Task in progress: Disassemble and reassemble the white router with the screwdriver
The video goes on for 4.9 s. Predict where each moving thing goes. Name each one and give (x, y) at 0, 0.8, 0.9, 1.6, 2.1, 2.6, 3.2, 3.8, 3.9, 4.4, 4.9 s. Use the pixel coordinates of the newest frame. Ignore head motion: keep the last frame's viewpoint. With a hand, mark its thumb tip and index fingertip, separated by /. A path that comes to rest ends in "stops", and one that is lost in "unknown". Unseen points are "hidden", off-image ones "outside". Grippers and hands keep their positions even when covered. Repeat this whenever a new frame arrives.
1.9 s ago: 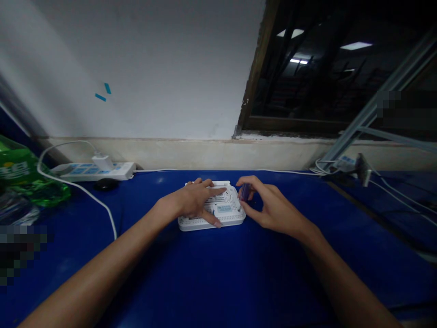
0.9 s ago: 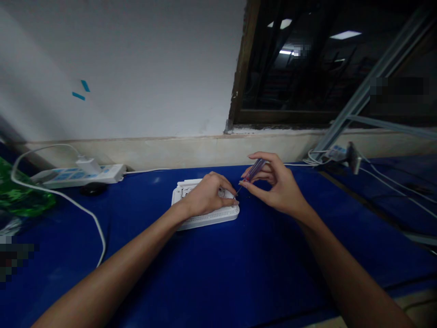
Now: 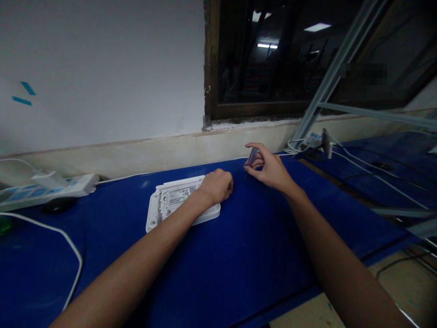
white router: (181, 203) (184, 206) (183, 206) (185, 208) (190, 199) stops
purple-handled screwdriver: (251, 159) (239, 159) (234, 159) (224, 171) (215, 184) (203, 192) (210, 194) (212, 191) (210, 192) (209, 190) (207, 190)
screwdriver bit with red collar: (245, 173) (231, 178) (227, 180) (213, 193) hidden hidden hidden hidden hidden hidden hidden
left hand: (227, 191)/(231, 192) (192, 224)/(206, 192) (191, 223)/(203, 193) (178, 249)/(196, 188) (198, 232)/(196, 180) (199, 232)/(197, 181) (198, 233)/(196, 181) (197, 232)/(193, 177) stops
right hand: (246, 168)/(246, 147) (232, 170)/(239, 144) (227, 172)/(235, 144) (213, 185)/(223, 156) (207, 197)/(208, 173) (196, 195)/(180, 181) (208, 199)/(188, 169) (201, 195)/(192, 182) (205, 197)/(189, 179) (205, 200)/(191, 183) (200, 198)/(192, 182)

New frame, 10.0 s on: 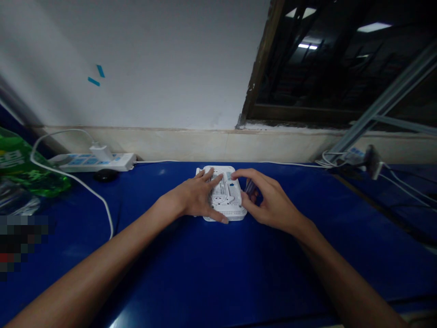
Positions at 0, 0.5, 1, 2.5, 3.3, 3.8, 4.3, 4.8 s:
purple-handled screwdriver: (249, 188) (251, 189) (250, 189) (263, 175) (259, 180) (249, 188) (252, 184) (259, 178)
right hand: (245, 196)/(232, 177) (245, 197)/(232, 176) (242, 197)/(233, 174) (253, 191)/(257, 163) (250, 194)/(251, 169) (242, 200)/(238, 179) (243, 196)/(242, 171) (248, 191)/(251, 165)

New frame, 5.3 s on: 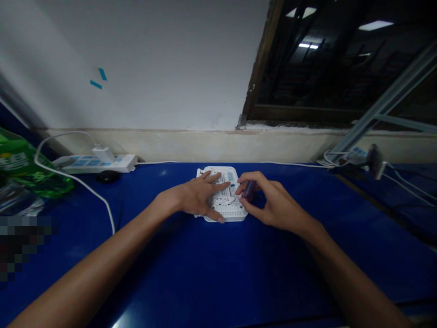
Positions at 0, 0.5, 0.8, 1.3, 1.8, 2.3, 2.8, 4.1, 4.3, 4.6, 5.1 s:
purple-handled screwdriver: (249, 190) (250, 186) (257, 181) (270, 171) (275, 171) (294, 165) (297, 166) (254, 166) (257, 169) (250, 170) (249, 175)
screwdriver bit with red collar: (245, 199) (245, 200) (245, 200) (250, 190) (255, 187) (281, 179) hidden (235, 179) (239, 178) (232, 179) (222, 183)
left hand: (225, 225)/(231, 182) (225, 225)/(231, 182) (225, 225)/(230, 182) (246, 215)/(244, 187) (250, 200)/(252, 194) (254, 190)/(260, 194) (251, 190)/(259, 193) (208, 225)/(216, 179) (218, 222)/(217, 177) (219, 199)/(220, 182) (212, 186)/(220, 184)
right hand: (244, 201)/(237, 183) (244, 198)/(240, 175) (249, 194)/(247, 168) (254, 184)/(265, 157) (259, 181)/(271, 154) (281, 172)/(289, 152) (284, 175)/(289, 156) (239, 168)/(255, 158) (241, 170)/(259, 162) (241, 169)/(252, 165) (237, 176)/(250, 173)

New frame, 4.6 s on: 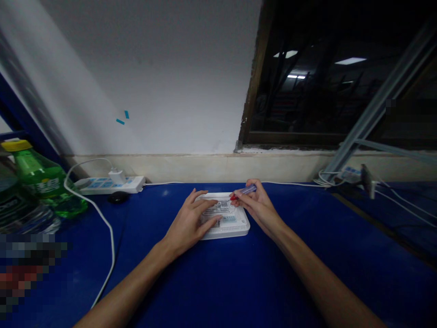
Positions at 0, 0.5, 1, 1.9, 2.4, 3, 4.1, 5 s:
purple-handled screwdriver: (246, 191) (244, 196) (250, 195) (248, 194) (244, 205) (248, 204) (269, 204) (270, 216)
screwdriver bit with red collar: (230, 200) (221, 203) (194, 190) (220, 210) (221, 212) (222, 208) (250, 208) (250, 223)
left hand: (219, 218)/(220, 203) (213, 207)/(219, 205) (192, 188)/(191, 189) (215, 220)/(220, 211) (214, 217)/(223, 210) (214, 212)/(217, 207) (222, 231)/(219, 203) (239, 246)/(232, 203)
right hand: (237, 191)/(248, 186) (234, 197)/(246, 194) (237, 194)/(246, 192) (239, 194)/(243, 189) (235, 210)/(236, 201) (237, 209)/(238, 201) (258, 211)/(255, 209) (258, 223)/(255, 225)

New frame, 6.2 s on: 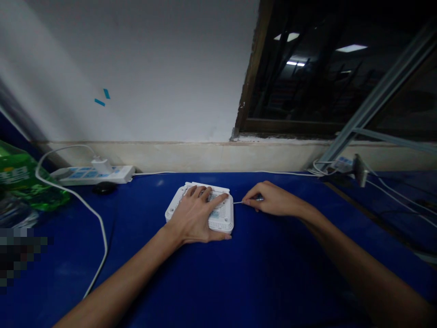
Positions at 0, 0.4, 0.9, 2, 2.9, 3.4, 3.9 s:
white router: (201, 209) (201, 199) (207, 204) (208, 201) stops
purple-handled screwdriver: (256, 200) (248, 206) (253, 184) (251, 210) (246, 215) stops
screwdriver bit with red collar: (238, 202) (232, 190) (236, 181) (232, 214) (232, 214) (233, 212) (245, 193)
left hand: (231, 242)/(228, 194) (228, 224)/(219, 179) (206, 232)/(215, 192) (216, 237)/(220, 189) (214, 239)/(217, 188) (228, 234)/(220, 185) (191, 235)/(212, 191)
right hand: (245, 203)/(243, 208) (238, 195)/(231, 196) (241, 186)/(238, 186) (245, 215)/(235, 214) (242, 219)/(241, 226) (240, 215)/(233, 214) (239, 203)/(238, 182)

